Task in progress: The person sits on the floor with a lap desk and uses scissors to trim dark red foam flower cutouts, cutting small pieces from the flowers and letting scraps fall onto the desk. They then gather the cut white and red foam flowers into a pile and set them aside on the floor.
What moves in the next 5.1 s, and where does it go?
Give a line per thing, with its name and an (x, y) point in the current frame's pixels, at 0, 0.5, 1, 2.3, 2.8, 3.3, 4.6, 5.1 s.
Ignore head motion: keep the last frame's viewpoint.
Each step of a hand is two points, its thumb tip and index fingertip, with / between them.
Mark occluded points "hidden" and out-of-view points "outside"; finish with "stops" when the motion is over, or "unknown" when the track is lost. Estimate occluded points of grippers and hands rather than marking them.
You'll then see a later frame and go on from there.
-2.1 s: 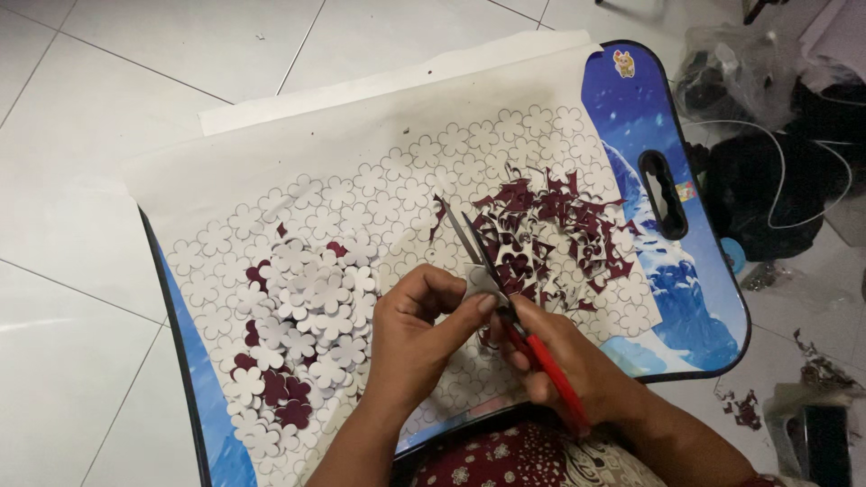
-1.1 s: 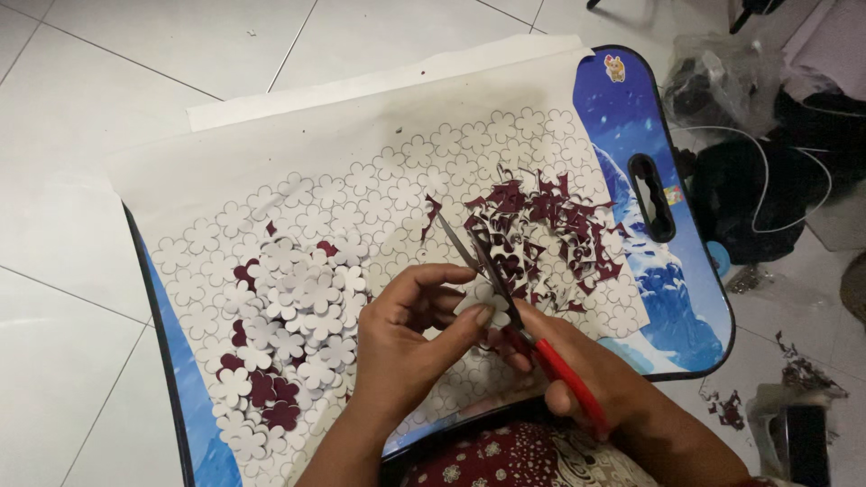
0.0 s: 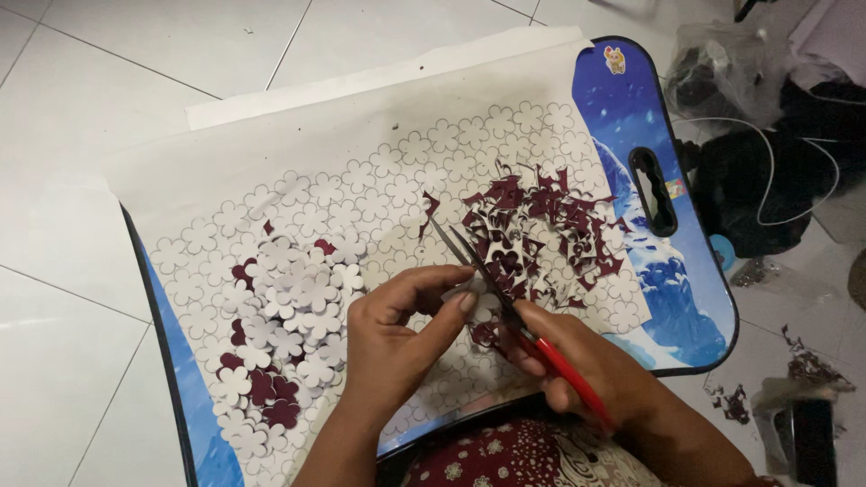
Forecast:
red-handled scissors: (516, 321) (516, 321) (517, 327) (520, 324) (524, 328) (534, 329) (523, 324) (507, 320)
left hand: (467, 301)/(467, 273) (456, 282)/(441, 247) (471, 298)/(442, 270) (462, 290)/(434, 266) (472, 305)/(445, 271) (470, 297)/(444, 257) (483, 304)/(464, 279) (477, 296)/(463, 294)
right hand: (565, 381)/(508, 349) (559, 377)/(520, 357) (557, 389)/(498, 332) (557, 384)/(508, 348) (571, 393)/(511, 348) (592, 390)/(539, 366) (571, 380)/(491, 327) (544, 368)/(473, 319)

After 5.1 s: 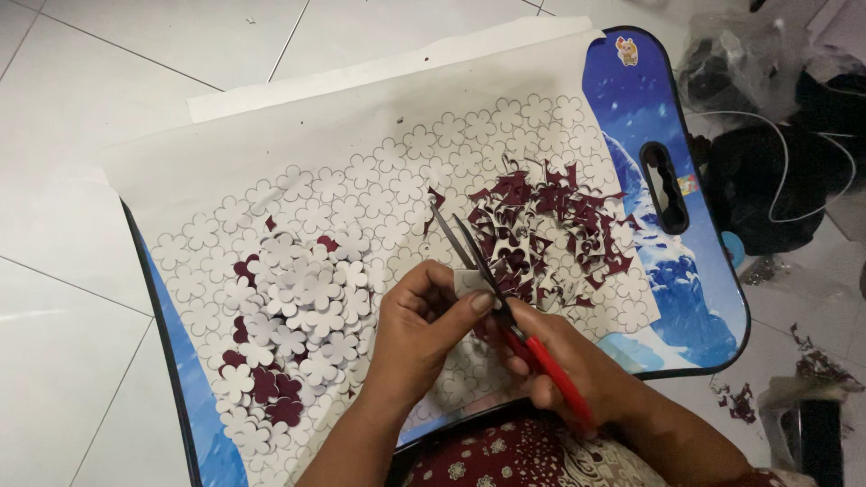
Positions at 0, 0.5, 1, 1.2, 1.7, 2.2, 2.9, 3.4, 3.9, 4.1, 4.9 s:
red-handled scissors: (511, 325) (526, 328) (527, 329) (530, 329) (543, 323) (529, 335) (532, 337) (536, 341) stops
small white foam flower cutout: (475, 288) (489, 303) (489, 303) (488, 301) (474, 290) (480, 305) (478, 301) (470, 297) (481, 305) (480, 308) (472, 300)
left hand: (481, 299)/(466, 296) (488, 309)/(477, 285) (487, 310)/(478, 288) (486, 308)/(476, 286) (471, 289)/(473, 270) (477, 309)/(453, 256) (476, 305)/(447, 247) (462, 292)/(432, 240) (489, 314)/(450, 249) (493, 319)/(453, 251) (470, 306)/(429, 235)
right hand: (551, 378)/(477, 321) (573, 387)/(496, 325) (572, 389)/(510, 343) (570, 391)/(521, 344) (586, 380)/(520, 335) (568, 413)/(506, 333) (570, 409)/(521, 349) (579, 414)/(530, 369) (579, 419)/(515, 348) (577, 418)/(516, 345) (585, 420)/(543, 376)

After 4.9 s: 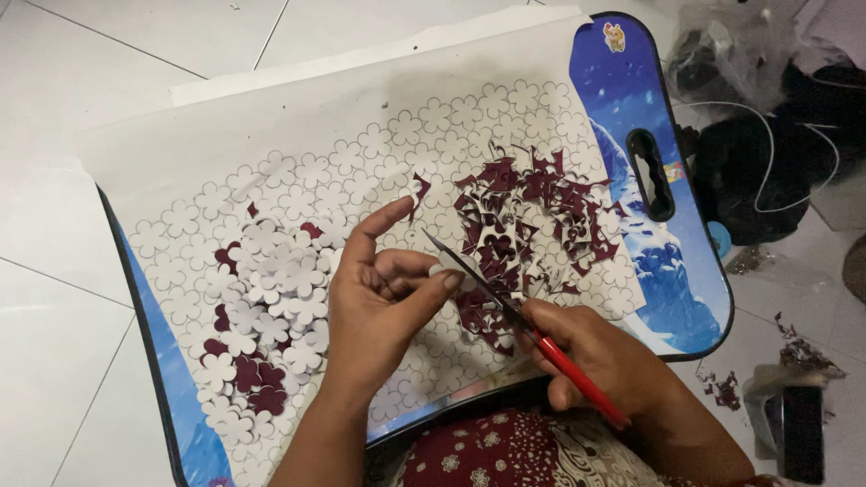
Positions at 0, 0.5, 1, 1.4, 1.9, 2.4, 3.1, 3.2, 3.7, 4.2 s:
small white foam flower cutout: (452, 275) (460, 261) (469, 276) (470, 273) (479, 284) (479, 279) (483, 277) (483, 278) (483, 281) (491, 313)
left hand: (449, 280)/(409, 209) (453, 270)/(413, 207) (461, 283)/(428, 219) (459, 283)/(423, 213) (469, 285)/(430, 214) (475, 291)/(455, 246) (474, 287)/(452, 243) (474, 289)/(454, 247) (471, 283)/(452, 248) (478, 312)/(455, 276)
right hand: (565, 390)/(526, 354) (558, 386)/(516, 336) (561, 393)/(501, 316) (566, 390)/(527, 350) (569, 384)/(496, 329) (572, 373)/(477, 324) (558, 365)/(476, 313) (559, 363)/(478, 313) (554, 364)/(480, 323) (571, 395)/(482, 302)

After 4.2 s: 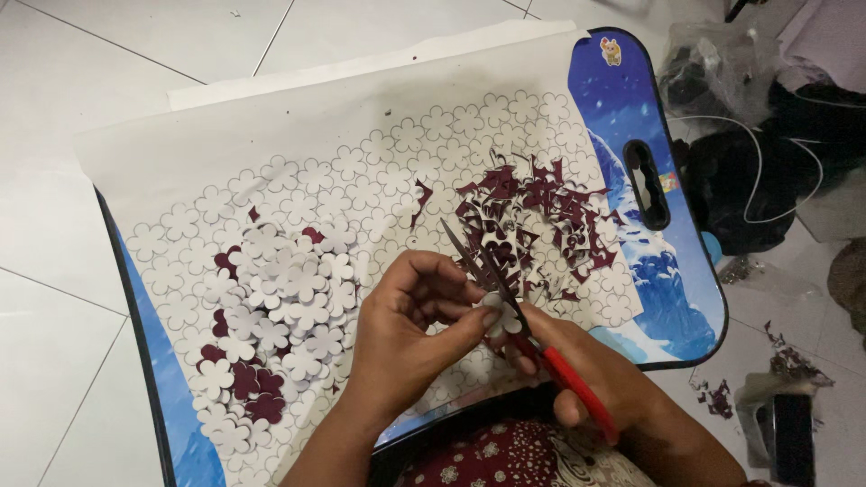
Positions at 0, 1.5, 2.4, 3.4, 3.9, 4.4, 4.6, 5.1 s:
red-handled scissors: (525, 331) (532, 333) (534, 329) (537, 330) (539, 330) (541, 330) (539, 330) (545, 340)
small white foam flower cutout: (499, 315) (488, 305) (478, 287) (485, 294) (485, 293) (477, 281) (480, 283) (493, 299)
left hand: (486, 315)/(463, 279) (475, 301)/(455, 258) (482, 294)/(452, 248) (491, 303)/(464, 256) (492, 301)/(467, 255) (481, 290)/(457, 249) (481, 294)/(459, 253) (495, 312)/(466, 262)
right hand: (584, 395)/(487, 305) (585, 399)/(525, 360) (574, 401)/(517, 344) (589, 399)/(516, 338) (578, 394)/(525, 347) (583, 398)/(535, 356) (582, 396)/(538, 359) (591, 415)/(535, 359)

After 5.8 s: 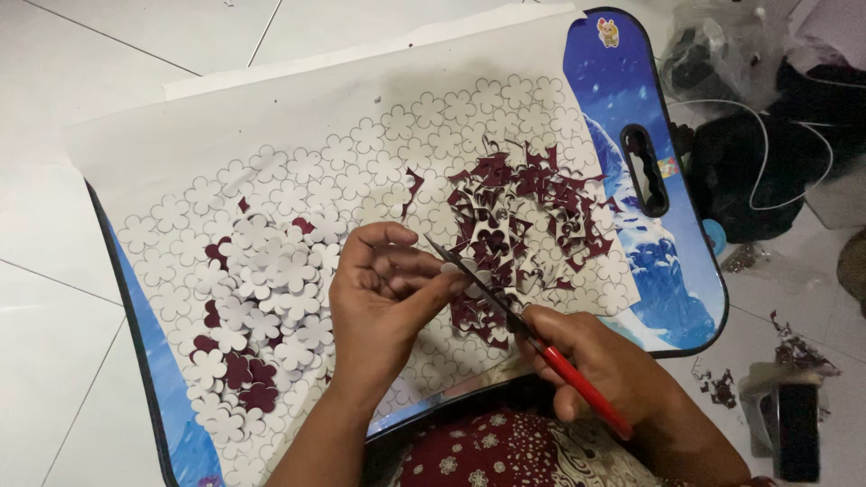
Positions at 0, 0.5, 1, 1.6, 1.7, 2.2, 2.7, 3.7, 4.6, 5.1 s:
red-handled scissors: (522, 329) (521, 322) (496, 304) (494, 304) (494, 304) (496, 304) (509, 313) (522, 320) (526, 324) (528, 325)
small white foam flower cutout: (463, 277) (459, 273) (463, 274) (461, 277) (463, 275) (465, 274) (472, 294) (475, 294) (466, 293) (459, 285)
left hand: (446, 274)/(414, 236) (447, 272)/(419, 241) (465, 288)/(453, 273) (463, 286)/(451, 279) (466, 284)/(452, 281) (460, 276)/(450, 258) (467, 295)/(459, 274) (472, 295)/(450, 264) (462, 291)/(444, 263) (461, 283)/(438, 246)
right hand: (570, 397)/(534, 364) (564, 389)/(528, 357) (536, 359)/(458, 303) (540, 354)/(459, 304) (538, 356)/(457, 300) (533, 359)/(474, 319) (560, 371)/(483, 312) (560, 388)/(509, 337) (573, 392)/(537, 359) (558, 394)/(529, 356)

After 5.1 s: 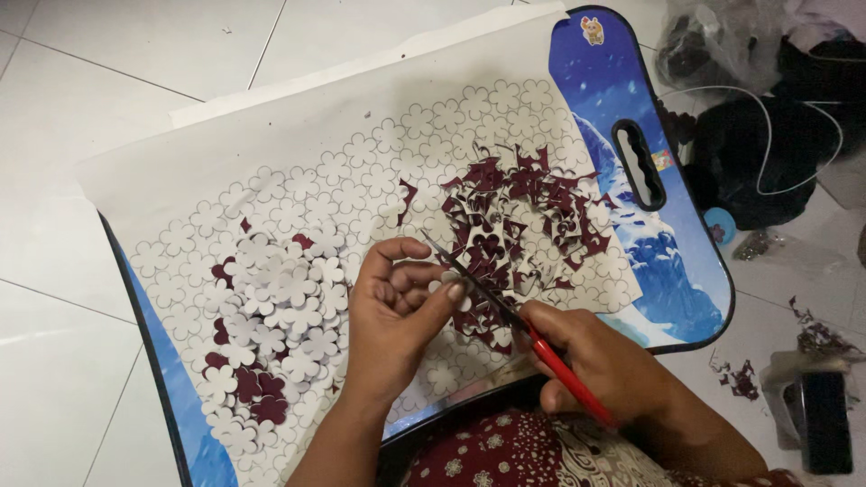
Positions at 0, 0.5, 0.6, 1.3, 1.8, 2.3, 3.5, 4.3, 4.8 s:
red-handled scissors: (521, 325) (524, 330) (524, 329) (532, 331) (550, 316) (560, 255) (630, 286) (670, 284) (685, 241)
small white foam flower cutout: (451, 289) (461, 296) (461, 295) (459, 285) (449, 264) (420, 239) hidden hidden hidden
pile of dark red and white foam scraps: (522, 227) (522, 227) (522, 227) (522, 227) (522, 227) (522, 227) (529, 215) (507, 227) (560, 238)
left hand: (452, 287)/(428, 252) (462, 300)/(439, 262) (461, 298)/(437, 258) (453, 290)/(429, 255) (428, 262)/(416, 236) (357, 234)/(385, 214) (309, 301)/(290, 284) (522, 269)/(463, 175) (596, 222)/(563, 155)
right hand: (548, 392)/(527, 355) (555, 403)/(517, 328) (554, 403)/(520, 334) (569, 399)/(548, 359) (604, 366)/(530, 342) (636, 264)/(535, 306) (621, 352)/(637, 299) (671, 316)/(688, 284) (682, 274)/(708, 253)

